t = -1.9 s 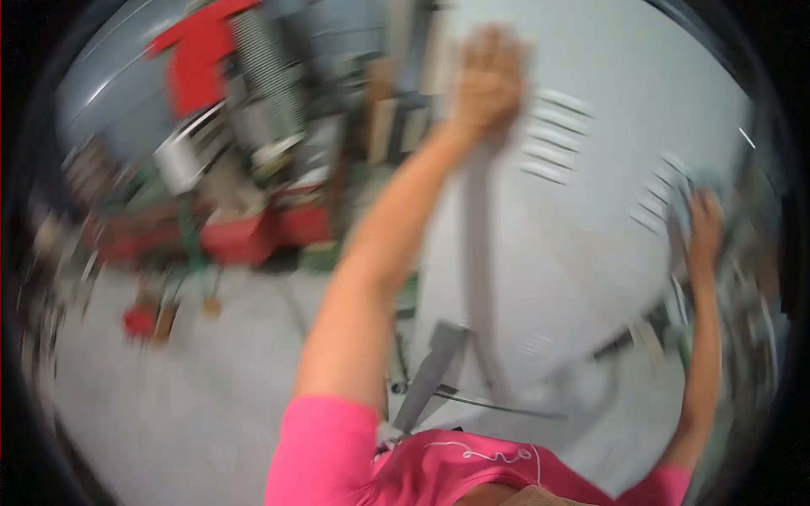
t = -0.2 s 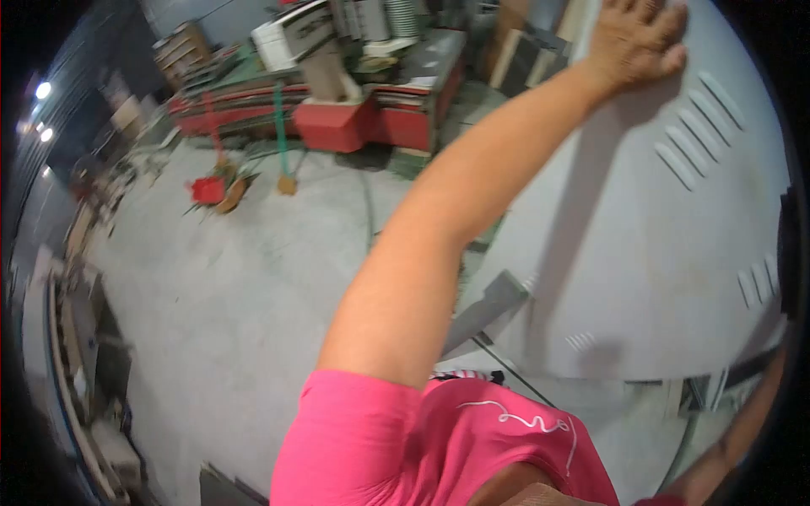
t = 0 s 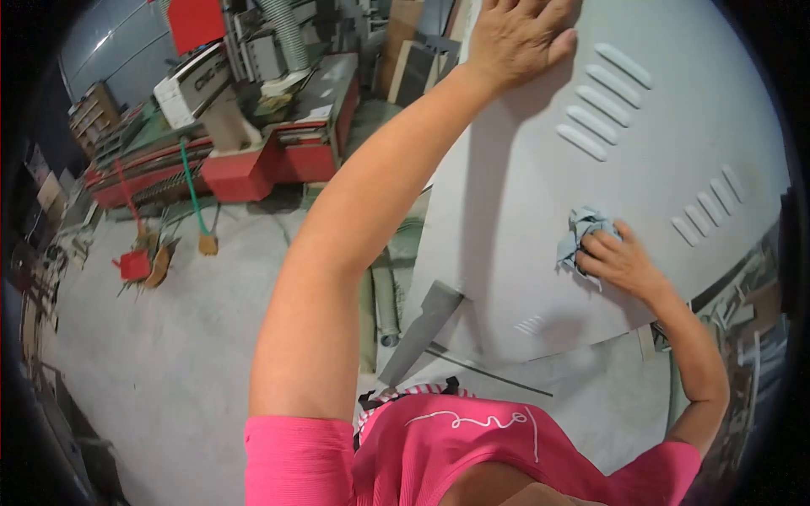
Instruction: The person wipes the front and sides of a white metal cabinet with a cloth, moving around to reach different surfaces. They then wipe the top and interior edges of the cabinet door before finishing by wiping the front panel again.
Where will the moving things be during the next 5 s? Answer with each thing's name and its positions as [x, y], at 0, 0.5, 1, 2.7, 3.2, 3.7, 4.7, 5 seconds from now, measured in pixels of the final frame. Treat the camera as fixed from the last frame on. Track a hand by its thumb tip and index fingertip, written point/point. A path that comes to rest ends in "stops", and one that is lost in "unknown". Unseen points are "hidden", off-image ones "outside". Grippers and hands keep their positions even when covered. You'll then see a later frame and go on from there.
light blue cloth: [583, 243] [608, 168] [628, 151] hidden [516, 19] outside [462, 78] outside
left hand: [555, 28]/outside [564, 41]/outside [565, 42]/outside unknown
right hand: [596, 263]/[580, 259] [628, 182]/[613, 167] [629, 168]/[631, 143] unknown

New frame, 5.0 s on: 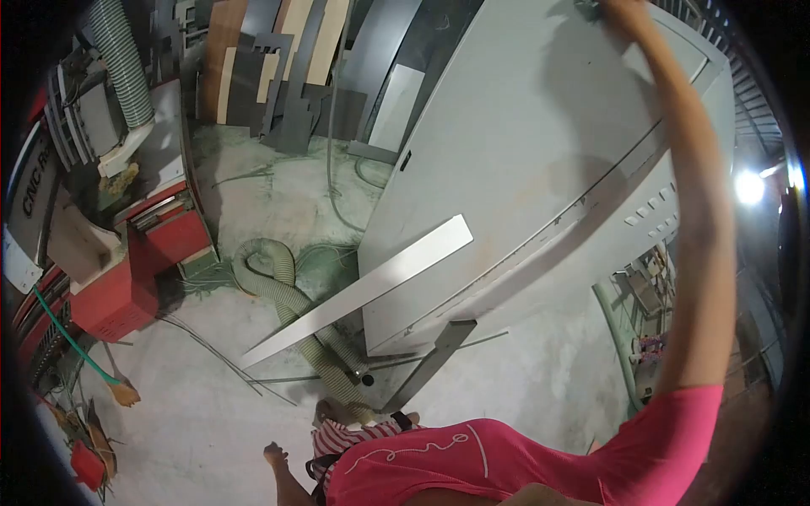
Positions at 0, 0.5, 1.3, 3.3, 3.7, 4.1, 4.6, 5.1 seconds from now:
light blue cloth: [589, 8] [470, 109] [484, 83] hidden [655, 199] [719, 163] [678, 204] [596, 258]
right hand: [605, 17]/[604, 14] [475, 118]/[477, 117] [479, 100]/[481, 96] unknown

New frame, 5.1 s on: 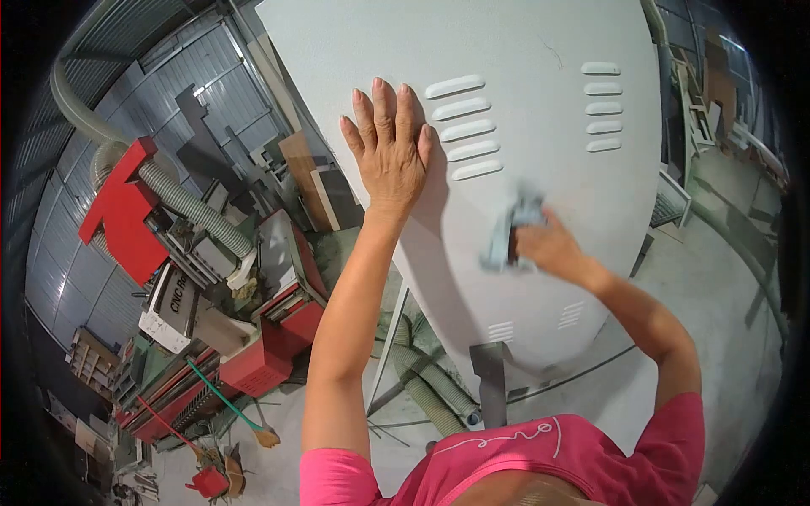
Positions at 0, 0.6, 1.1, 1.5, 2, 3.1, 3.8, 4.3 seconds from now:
light blue cloth: [511, 233] outside outside [598, 279] hidden hidden [475, 33] [462, 286]
left hand: [424, 128]/[405, 90] [435, 144]/[414, 106] [435, 142]/[414, 105] [437, 142]/[417, 105] [439, 142]/[415, 105] [440, 170]/[417, 137] [454, 254]/[438, 230] [442, 357]/[420, 338]
right hand: [531, 229]/[528, 221] [551, 22]/[544, 4] [606, 19]/outside [580, 282]/[592, 279] [620, 12]/outside [530, 24]/outside [474, 58]/[477, 31] [476, 296]/[463, 296]

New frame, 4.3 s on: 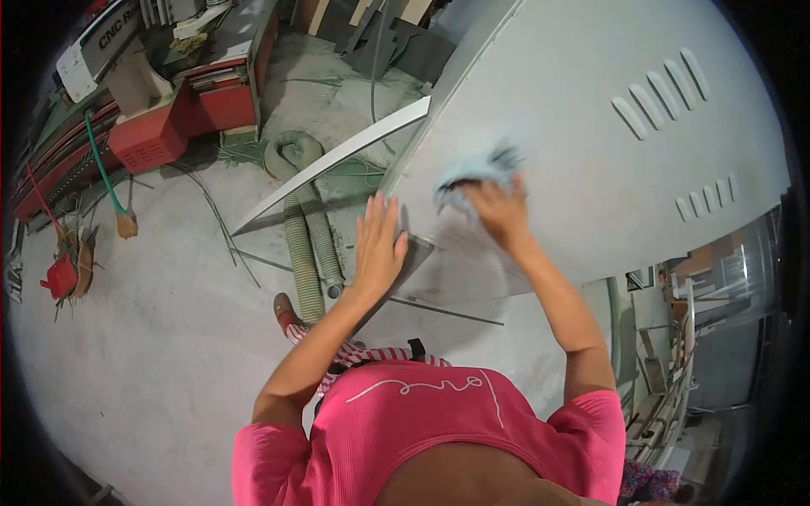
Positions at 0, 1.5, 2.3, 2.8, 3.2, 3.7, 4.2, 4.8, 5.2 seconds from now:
light blue cloth: [476, 177] [418, 176] [484, 172] hidden [440, 159] [492, 126] [560, 86] [562, 100] hidden
left hand: [402, 237]/[395, 201] [379, 220]/[373, 192] [488, 252]/[485, 178] [447, 209]/[460, 173] [371, 126]/[386, 106] [416, 118]/[435, 92] unknown
right hand: [482, 199]/[469, 188] [444, 173]/[428, 155] [489, 183]/[477, 143] unknown

